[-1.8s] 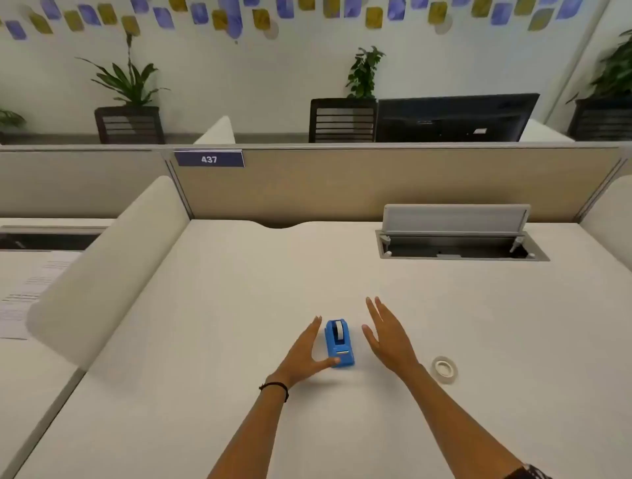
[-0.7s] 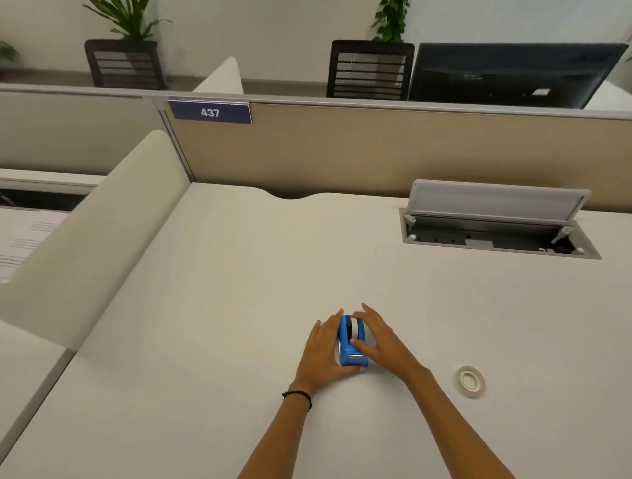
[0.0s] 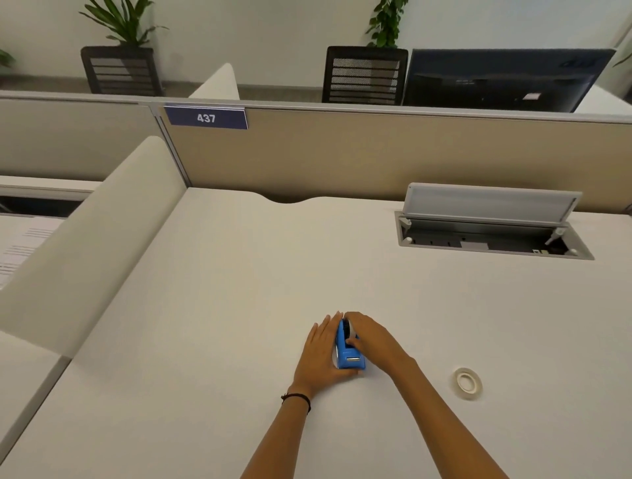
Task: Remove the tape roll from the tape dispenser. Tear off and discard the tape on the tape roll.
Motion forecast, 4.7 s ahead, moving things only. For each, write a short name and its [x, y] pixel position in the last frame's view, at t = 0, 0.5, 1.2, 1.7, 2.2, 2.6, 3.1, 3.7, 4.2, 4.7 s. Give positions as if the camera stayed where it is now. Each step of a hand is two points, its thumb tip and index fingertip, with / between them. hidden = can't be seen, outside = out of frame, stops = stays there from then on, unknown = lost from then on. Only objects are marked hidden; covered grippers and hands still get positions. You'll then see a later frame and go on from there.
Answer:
small white tape roll: [352, 329] [353, 330] [350, 333] [350, 329] [361, 317] [383, 349] [387, 405] [392, 412] [378, 411] [373, 428]
black dispenser core: [348, 331] [350, 328] [348, 330] [348, 327] [361, 316] [382, 348] [387, 404] [391, 413] [378, 410] [373, 428]
left hand: [363, 364]/[341, 313] [365, 364]/[342, 312] [365, 363]/[341, 312] [365, 363]/[343, 313] [366, 364]/[345, 314] [355, 360]/[342, 325] [378, 400]/[376, 393] [386, 412]/[383, 406] [370, 404]/[369, 401] [367, 422]/[364, 424]
right hand: [347, 336]/[344, 317] [349, 336]/[344, 324] [348, 330]/[344, 320] [350, 334]/[342, 317] [350, 324]/[352, 312] [372, 357]/[373, 332] [377, 406]/[384, 386] [386, 416]/[398, 406] [376, 413]/[386, 408] [373, 431]/[384, 434]

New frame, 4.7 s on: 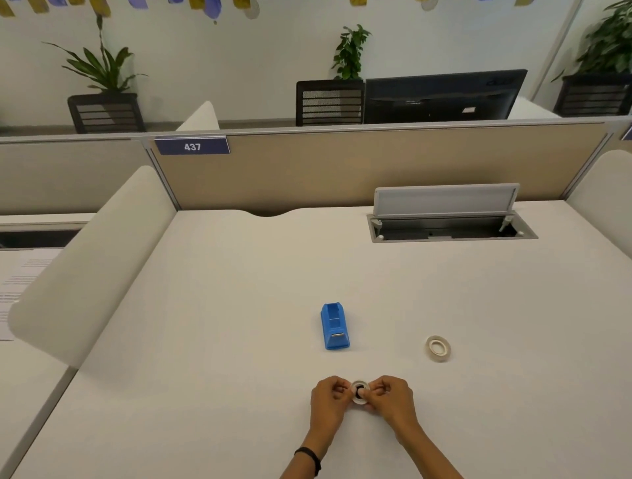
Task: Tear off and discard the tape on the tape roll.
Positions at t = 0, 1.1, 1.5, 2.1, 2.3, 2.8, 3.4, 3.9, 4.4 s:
small white tape roll: [359, 392] [352, 382] [353, 381] [354, 381] [353, 379] [358, 367] [387, 318] [417, 274] [417, 275]
black dispenser core: [359, 392] [360, 381] [363, 379] [367, 385] [370, 383] [363, 379] [354, 367] stops
left hand: [353, 387]/[352, 390] [350, 382]/[356, 384] [351, 379]/[356, 382] [352, 377]/[353, 380] [350, 378]/[350, 381] [354, 370]/[358, 373] [350, 366]/[355, 365] [351, 357]/[347, 347] [352, 363]/[355, 359]
right hand: [360, 395]/[369, 396] [358, 390]/[354, 372] [358, 386]/[356, 370] [360, 393]/[361, 381] [364, 390]/[365, 378] [370, 368]/[361, 372] [389, 323]/[386, 327] [422, 278]/[423, 277] [443, 305]/[433, 299]

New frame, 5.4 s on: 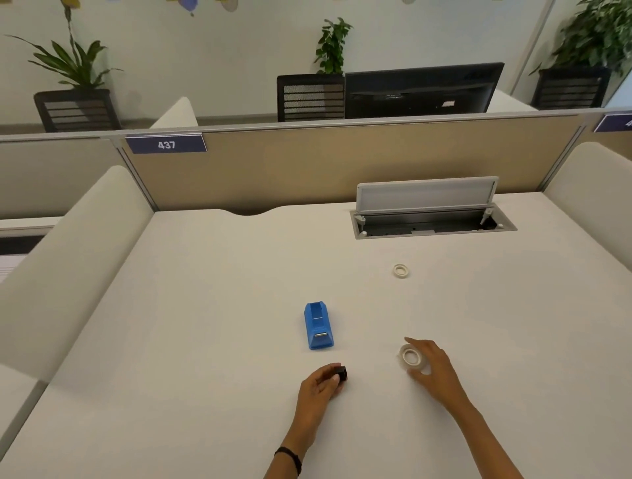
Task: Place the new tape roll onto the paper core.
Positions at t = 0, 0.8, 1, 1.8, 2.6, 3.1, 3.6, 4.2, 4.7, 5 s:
larger clear tape roll: [412, 358] [356, 370] [352, 375] stops
left hand: [337, 378]/[341, 368] [338, 375]/[342, 367] [340, 376]/[343, 370] [342, 378]/[345, 376] [345, 383]/[345, 373] [346, 383]/[345, 372] [347, 384]/[343, 373] [342, 384]/[345, 382] stops
right hand: [411, 373]/[405, 341] [353, 383]/[354, 357] [350, 388]/[349, 359] [348, 395]/[346, 363] [349, 395]/[346, 363] [346, 387]/[346, 364] [346, 392]/[345, 363] stops

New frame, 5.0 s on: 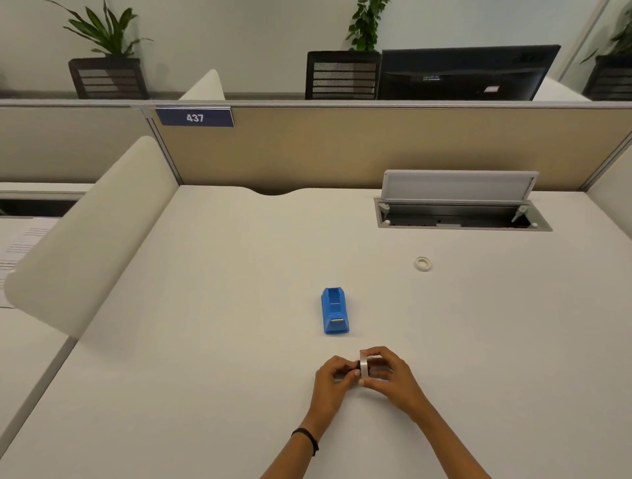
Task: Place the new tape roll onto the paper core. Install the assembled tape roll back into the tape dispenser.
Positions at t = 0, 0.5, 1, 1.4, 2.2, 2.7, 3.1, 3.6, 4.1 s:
black dispenser core: [359, 366] [351, 321] [336, 296] stops
larger clear tape roll: [363, 367] [356, 321] [341, 297] stops
left hand: [356, 371]/[359, 369] [343, 344]/[321, 314] [348, 329]/[324, 282] [348, 326]/[332, 286] [347, 327]/[329, 287] [346, 327]/[329, 288] [346, 328]/[328, 288] stops
right hand: [357, 380]/[361, 355] [347, 330]/[355, 307] [334, 305]/[337, 285] [332, 303]/[331, 286] [331, 304]/[332, 287] [333, 293]/[332, 286] [333, 287]/[332, 287] [334, 286]/[333, 288] [336, 283]/[335, 284]

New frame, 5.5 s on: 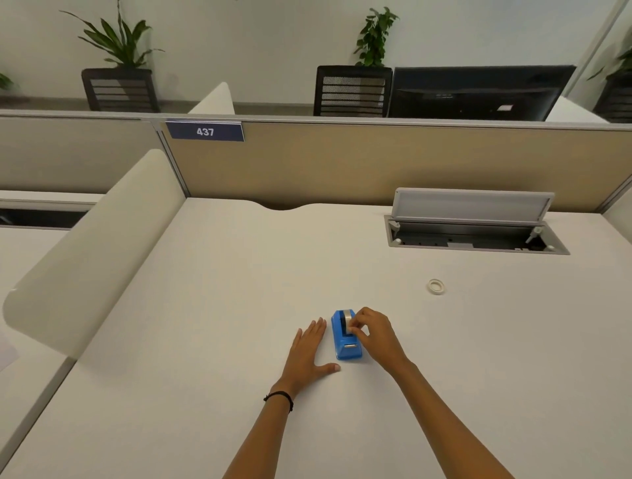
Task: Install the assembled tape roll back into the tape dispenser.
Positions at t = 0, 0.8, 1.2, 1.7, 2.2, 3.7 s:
left hand: [341, 361]/[322, 319] [357, 353]/[334, 310] stops
right hand: [350, 327]/[349, 328] [350, 330]/[350, 332] [350, 334]/[350, 338] [353, 353]/[349, 350] [353, 371]/[353, 367] [371, 418]/[366, 400]

